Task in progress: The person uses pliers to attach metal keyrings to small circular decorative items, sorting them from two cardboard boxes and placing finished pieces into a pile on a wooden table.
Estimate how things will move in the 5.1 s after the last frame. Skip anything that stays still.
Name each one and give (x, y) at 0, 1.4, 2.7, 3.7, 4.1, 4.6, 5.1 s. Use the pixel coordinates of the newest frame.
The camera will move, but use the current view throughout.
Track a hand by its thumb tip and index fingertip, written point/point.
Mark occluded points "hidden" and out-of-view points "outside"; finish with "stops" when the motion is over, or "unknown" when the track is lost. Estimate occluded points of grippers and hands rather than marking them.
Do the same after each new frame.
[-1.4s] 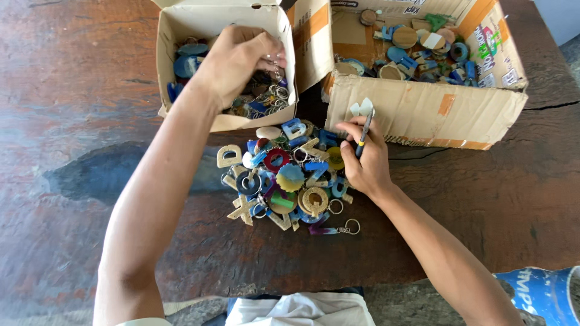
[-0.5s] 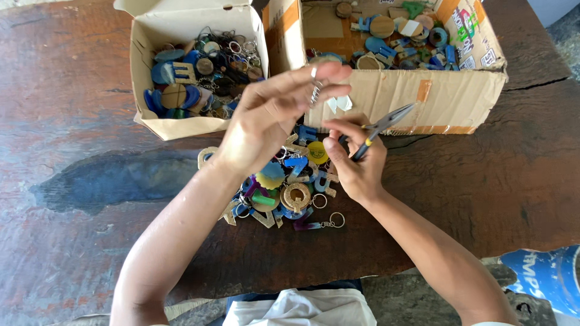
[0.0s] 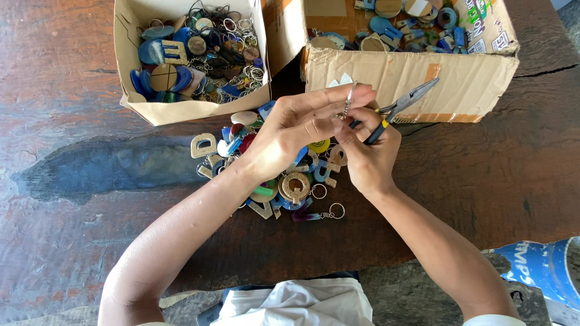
needle-nose pliers with black and yellow handles: (391, 112) (338, 127) (324, 134) (310, 146) (300, 163) (302, 161) (305, 158)
metal keyring with chain: (348, 103) (306, 116) (304, 117) (282, 145) (278, 171) (286, 152) (285, 151)
left hand: (337, 121)/(363, 89) (303, 120)/(311, 119) (300, 106)/(303, 108) (338, 47)/(332, 57) (356, 22)/(361, 24) (360, 31)/(384, 6) (347, 35)/(352, 36)
right hand: (336, 124)/(342, 121) (323, 134)/(312, 120) (326, 147)/(305, 146) (316, 149)/(320, 158) (308, 153)/(302, 158) (311, 157)/(305, 155) (308, 156)/(299, 150)

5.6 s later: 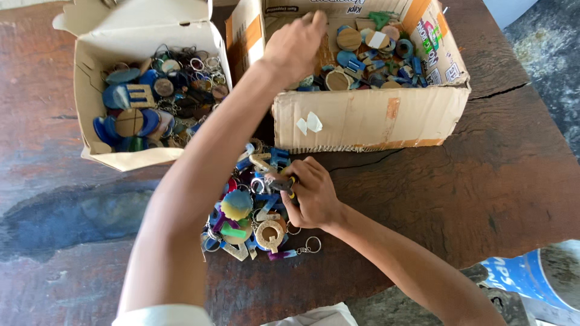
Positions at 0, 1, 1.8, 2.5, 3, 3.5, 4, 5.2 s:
needle-nose pliers with black and yellow handles: (285, 185) (296, 181) (293, 187) (293, 190) (291, 194) (292, 182) (292, 178) (289, 187)
metal keyring with chain: (259, 185) (279, 174) (272, 183) (269, 188) (267, 204) (274, 180) (276, 180) (265, 190)
blue resin letter charm: hidden (259, 170) (259, 173) (250, 177) (245, 184) (240, 180) stops
left hand: (298, 52)/(317, 32) (254, 171)/(276, 163) (256, 174)/(278, 170) (254, 180)/(266, 178) (265, 192)/(271, 188) (266, 175)/(265, 173) (265, 174)/(265, 174) (260, 193)/(259, 165)
right hand: (278, 190)/(268, 179) (285, 194)/(270, 193) (284, 202)/(272, 206) (282, 202)/(270, 204) (282, 203)/(281, 209) (286, 185)/(275, 187) (288, 185)/(288, 183) (286, 189)/(277, 196)

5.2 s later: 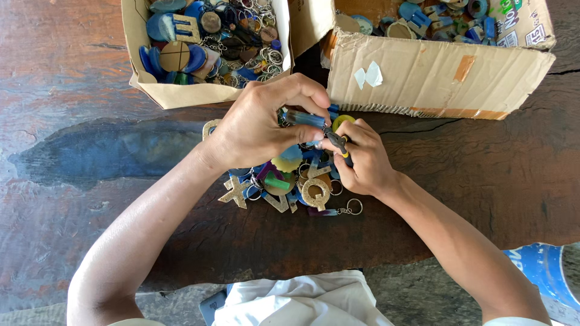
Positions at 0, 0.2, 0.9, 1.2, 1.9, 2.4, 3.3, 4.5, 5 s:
needle-nose pliers with black and yellow handles: (338, 143) (339, 143) (343, 136) (341, 136) (346, 141) (347, 143) (367, 117) (357, 116) (406, 101)
blue resin letter charm: (305, 119) (305, 120) (304, 117) (328, 118) (340, 122) (309, 132) hidden hidden hidden
left hand: (324, 137)/(330, 104) (327, 139)/(330, 107) (320, 120)/(323, 119) (316, 122)/(321, 121) (331, 128)/(328, 129) (325, 126)/(325, 127) (247, 18)/outside outside/(255, 2) (344, 24)/(351, 31)
right hand: (334, 146)/(325, 151) (335, 145)/(321, 150) (340, 139)/(333, 135) (339, 139)/(334, 120) (347, 141)/(348, 139) (350, 144)/(340, 148) (352, 137)/(340, 107) (344, 127)/(335, 105) (359, 109)/(355, 90)

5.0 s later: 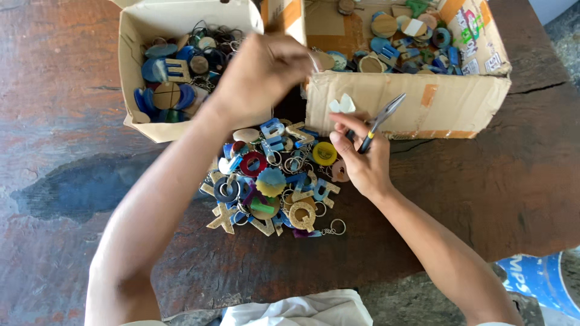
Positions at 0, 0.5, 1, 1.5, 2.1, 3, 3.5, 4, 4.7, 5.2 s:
needle-nose pliers with black and yellow handles: (375, 127) (393, 140) (385, 146) (365, 150) (359, 155) (330, 159) (335, 160) (330, 166) stops
metal keyring with chain: (314, 65) (354, 135) (338, 141) hidden hidden (313, 158) (312, 161) (306, 166) (316, 155) (315, 157)
left hand: (312, 65)/(318, 70) (353, 126)/(365, 125) (335, 128)/(345, 129) (322, 152)/(332, 151) (321, 151)/(321, 152) (313, 141)/(312, 138) (310, 150)/(309, 153) (304, 156)/(305, 159) (316, 150)/(308, 150) (315, 149)/(307, 153)
right hand: (333, 135)/(330, 118) (341, 148)/(338, 141) (334, 156)/(327, 149) (330, 156)/(328, 157) (327, 157)/(323, 156) (335, 171)/(319, 177) (342, 155)/(341, 172) (335, 160)/(338, 180) (332, 168)/(318, 169) (334, 169)/(323, 177)

